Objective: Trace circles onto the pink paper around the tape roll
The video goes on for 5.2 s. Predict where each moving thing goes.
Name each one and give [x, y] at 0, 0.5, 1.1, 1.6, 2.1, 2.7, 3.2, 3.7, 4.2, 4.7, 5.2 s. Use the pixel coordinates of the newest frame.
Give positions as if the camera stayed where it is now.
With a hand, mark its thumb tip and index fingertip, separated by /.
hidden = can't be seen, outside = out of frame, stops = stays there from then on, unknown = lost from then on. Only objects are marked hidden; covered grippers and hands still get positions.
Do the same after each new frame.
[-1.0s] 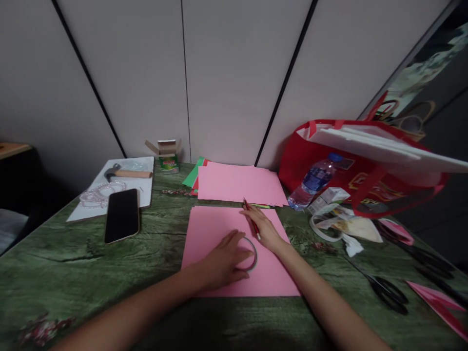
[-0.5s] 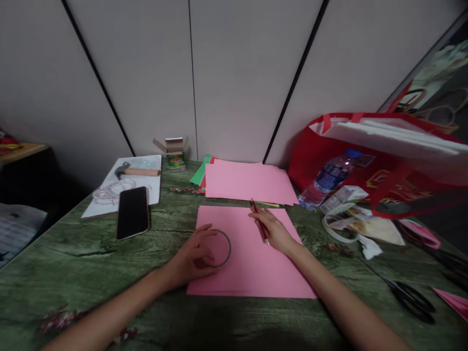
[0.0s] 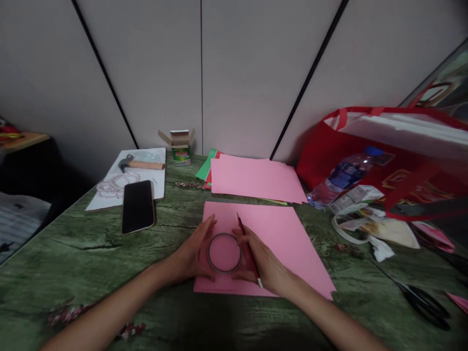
red pencil: [249, 251] [250, 249] [254, 246] [256, 240] [251, 247] [266, 230] [229, 208] [205, 216] [218, 209] [244, 211] [264, 227]
left hand: [218, 285]/[213, 217] [217, 279]/[212, 214] [219, 279]/[208, 213] [223, 279]/[242, 277] [229, 288]/[243, 283] [225, 271]/[243, 266] [226, 275]/[241, 266] [226, 276]/[242, 266] [225, 275]/[242, 268] [230, 271]/[242, 270] [226, 267]/[238, 274]
right hand: [233, 276]/[237, 248] [233, 279]/[238, 246] [239, 264]/[243, 240] [248, 239]/[244, 234] [243, 250]/[239, 245] [258, 228]/[249, 223] [219, 212]/[223, 216] [199, 230]/[202, 232] [211, 219]/[213, 223] [232, 217]/[237, 222] [253, 231]/[249, 229]

